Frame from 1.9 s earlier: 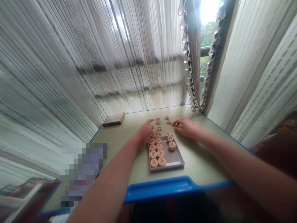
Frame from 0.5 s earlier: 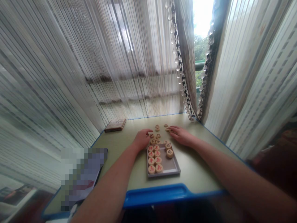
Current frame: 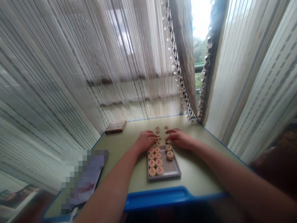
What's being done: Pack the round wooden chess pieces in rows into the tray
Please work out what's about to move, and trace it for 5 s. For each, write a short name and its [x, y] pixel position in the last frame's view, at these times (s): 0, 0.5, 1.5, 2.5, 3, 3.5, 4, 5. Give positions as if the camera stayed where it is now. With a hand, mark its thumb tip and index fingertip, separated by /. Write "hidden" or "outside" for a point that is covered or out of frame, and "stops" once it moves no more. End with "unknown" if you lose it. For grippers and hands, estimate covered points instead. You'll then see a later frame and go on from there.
round wooden chess piece: hidden hidden [152, 133] [164, 135] [177, 165] [171, 169] [171, 169] [172, 162]
left hand: [156, 138]/[157, 137] [156, 138]/[156, 136] [154, 133]/[153, 131] [165, 138]/[166, 137] [154, 127]/[156, 130] [150, 125]/[151, 129] [150, 127]/[150, 130] [151, 128]/[151, 131]
right hand: [172, 138]/[165, 141] [172, 140]/[165, 142] [170, 135]/[171, 139] [165, 141]/[162, 135] [179, 170]/[175, 162] [173, 173]/[169, 167] [175, 179]/[171, 176] [174, 172]/[171, 170]

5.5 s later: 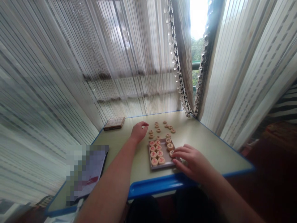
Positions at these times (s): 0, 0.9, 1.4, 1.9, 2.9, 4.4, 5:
round wooden chess piece: [151, 136] [151, 136] [151, 135] [154, 137] [173, 145] [173, 152] [172, 152]
left hand: [148, 127]/[149, 126] [149, 132]/[150, 130] [151, 135]/[159, 134] [157, 136]/[156, 135] [173, 148]/[175, 136] [163, 131]/[162, 129] [152, 133]/[149, 132]
right hand: [175, 161]/[171, 159] [175, 159]/[171, 156] [174, 156]/[169, 150] [175, 152]/[171, 150] [177, 150]/[171, 143] [173, 154]/[171, 152] [177, 151]/[173, 150]

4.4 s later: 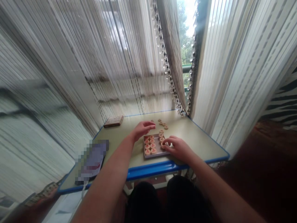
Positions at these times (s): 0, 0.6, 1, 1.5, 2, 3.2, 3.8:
left hand: [156, 127]/[156, 126] [147, 130]/[145, 129] [147, 128]/[146, 127] [144, 126]/[146, 125] stops
right hand: [164, 146]/[163, 145] [167, 143]/[164, 143] [169, 130]/[167, 128] [154, 122]/[151, 122] [156, 119]/[153, 115] [159, 152]/[161, 152] [160, 154]/[161, 150]

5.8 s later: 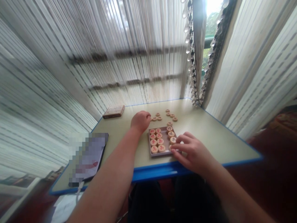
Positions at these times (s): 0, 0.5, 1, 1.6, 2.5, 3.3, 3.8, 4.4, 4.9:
left hand: [148, 116]/[151, 117] [148, 116]/[150, 117] [148, 116]/[151, 117] [167, 131]/[169, 122] [168, 135]/[172, 121] [162, 125]/[168, 118] [149, 114]/[155, 112] [148, 121]/[151, 117] [150, 121]/[152, 116]
right hand: [174, 151]/[171, 152] [175, 149]/[174, 152] [178, 146]/[175, 149] [183, 141]/[180, 141] [182, 141]/[180, 141] [177, 138]/[173, 134] [182, 127]/[175, 125] [174, 119]/[170, 116] [170, 121]/[165, 122]

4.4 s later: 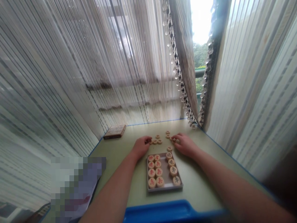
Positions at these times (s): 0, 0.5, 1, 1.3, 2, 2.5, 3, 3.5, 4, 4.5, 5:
round wooden chess piece: [151, 142] [151, 141] [152, 140] [164, 145] [179, 173] [177, 179] stops
left hand: [149, 144]/[153, 139] [151, 144]/[153, 139] [154, 142]/[153, 136] [166, 149]/[166, 139] [148, 137]/[149, 132] [154, 142]/[155, 137] [154, 141]/[157, 137] [150, 142]/[151, 139] stops
right hand: [176, 143]/[171, 139] [171, 146]/[167, 146] [171, 142]/[167, 137] [166, 150]/[162, 146] [180, 177]/[177, 171] [179, 186]/[175, 178] [182, 187]/[175, 182] [183, 183]/[177, 175] [180, 177]/[174, 168] [169, 136]/[167, 130] [169, 135]/[168, 136]

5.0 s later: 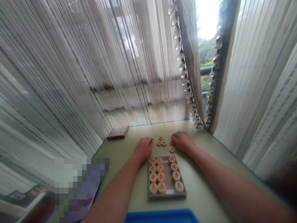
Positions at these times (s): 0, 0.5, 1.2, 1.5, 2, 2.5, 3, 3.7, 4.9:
round wooden chess piece: [172, 150] [172, 150] [172, 150] [170, 150] [166, 159] [167, 161] [167, 163] stops
left hand: [151, 145]/[155, 141] [152, 147]/[154, 139] [152, 146]/[153, 139] [151, 145]/[153, 139] [151, 148]/[153, 144] [152, 148]/[154, 143] [152, 148]/[154, 143] [154, 144]/[158, 141] [159, 146]/[158, 143]
right hand: [173, 137]/[171, 138] [180, 137]/[176, 135] [179, 138]/[177, 135] [170, 149]/[166, 146] [167, 163]/[164, 159] [168, 164]/[164, 160] [176, 168]/[171, 169] [172, 149]/[169, 148] [169, 146]/[167, 145]

